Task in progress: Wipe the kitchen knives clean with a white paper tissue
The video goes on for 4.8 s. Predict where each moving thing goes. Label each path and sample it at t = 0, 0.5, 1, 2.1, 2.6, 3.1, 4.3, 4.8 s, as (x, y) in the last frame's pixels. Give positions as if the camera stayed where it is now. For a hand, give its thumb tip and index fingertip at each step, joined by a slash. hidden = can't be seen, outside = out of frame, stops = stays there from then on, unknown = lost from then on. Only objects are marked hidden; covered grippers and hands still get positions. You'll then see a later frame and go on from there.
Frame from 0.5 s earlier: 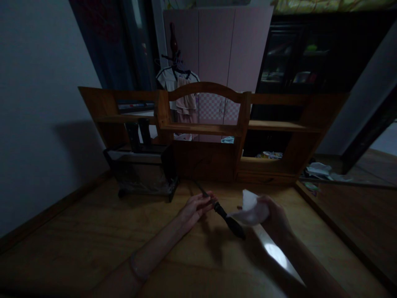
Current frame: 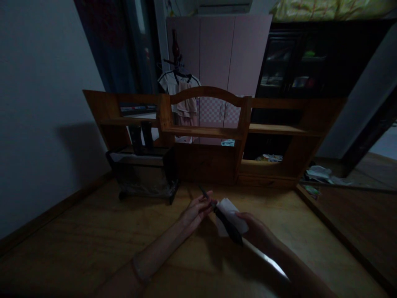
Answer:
white paper tissue: (240, 215) (228, 216) (235, 211) (229, 211) (236, 218) (238, 209) (235, 211) (235, 216)

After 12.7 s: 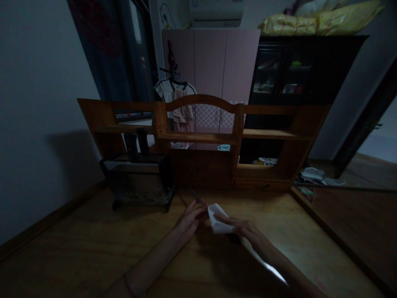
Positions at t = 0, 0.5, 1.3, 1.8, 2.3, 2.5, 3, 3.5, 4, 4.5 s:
white paper tissue: (220, 220) (232, 223) (225, 231) (224, 224) (234, 222) (241, 224) (216, 217) (227, 228) (235, 211) (232, 210)
right hand: (238, 226)/(226, 218) (245, 218)/(233, 218) (233, 215)/(224, 219) (232, 214)/(221, 214) (240, 215)/(231, 216) (246, 213)/(242, 216) (229, 230)/(218, 217) (240, 224)/(230, 224) (246, 204)/(237, 202) (238, 218)/(233, 215)

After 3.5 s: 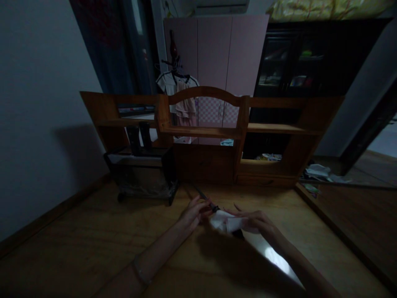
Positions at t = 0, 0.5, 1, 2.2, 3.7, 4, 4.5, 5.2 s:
white paper tissue: (230, 222) (238, 206) (235, 205) (229, 213) (246, 205) (230, 214) (244, 222) (242, 210)
left hand: (211, 200)/(208, 198) (211, 201)/(208, 199) (212, 201)/(209, 199) (209, 198)/(204, 196) (209, 199)/(207, 196) (211, 201)/(208, 197) (210, 201)/(207, 194) (212, 202)/(210, 190)
right hand: (244, 219)/(233, 218) (249, 199)/(240, 197) (241, 212)/(236, 209) (235, 212)/(225, 213) (251, 204)/(244, 207) (235, 217)/(233, 227) (249, 215)/(250, 219) (247, 205)/(243, 211)

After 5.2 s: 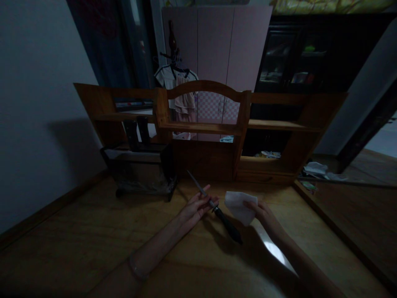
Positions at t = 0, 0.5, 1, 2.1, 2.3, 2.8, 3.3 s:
white paper tissue: (241, 206) (241, 204) (241, 203) (238, 213) (232, 210) (240, 212) (236, 212)
left hand: (211, 198)/(209, 187) (213, 199)/(214, 193) (213, 199)/(214, 194) (211, 198)/(206, 196) stops
right hand: (246, 201)/(242, 208) (246, 201)/(242, 207) (245, 202)/(242, 209) (243, 210)/(234, 212) (237, 211)/(226, 209) (246, 206)/(238, 206) (241, 204)/(231, 205)

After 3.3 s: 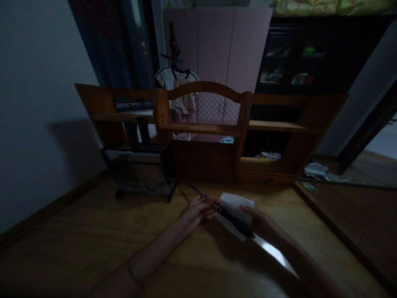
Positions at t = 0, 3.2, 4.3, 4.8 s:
white paper tissue: (237, 214) (236, 212) (239, 210) (230, 225)
right hand: (242, 206)/(232, 207) (243, 209)/(240, 211) (246, 218)/(234, 209) (241, 231)/(226, 221)

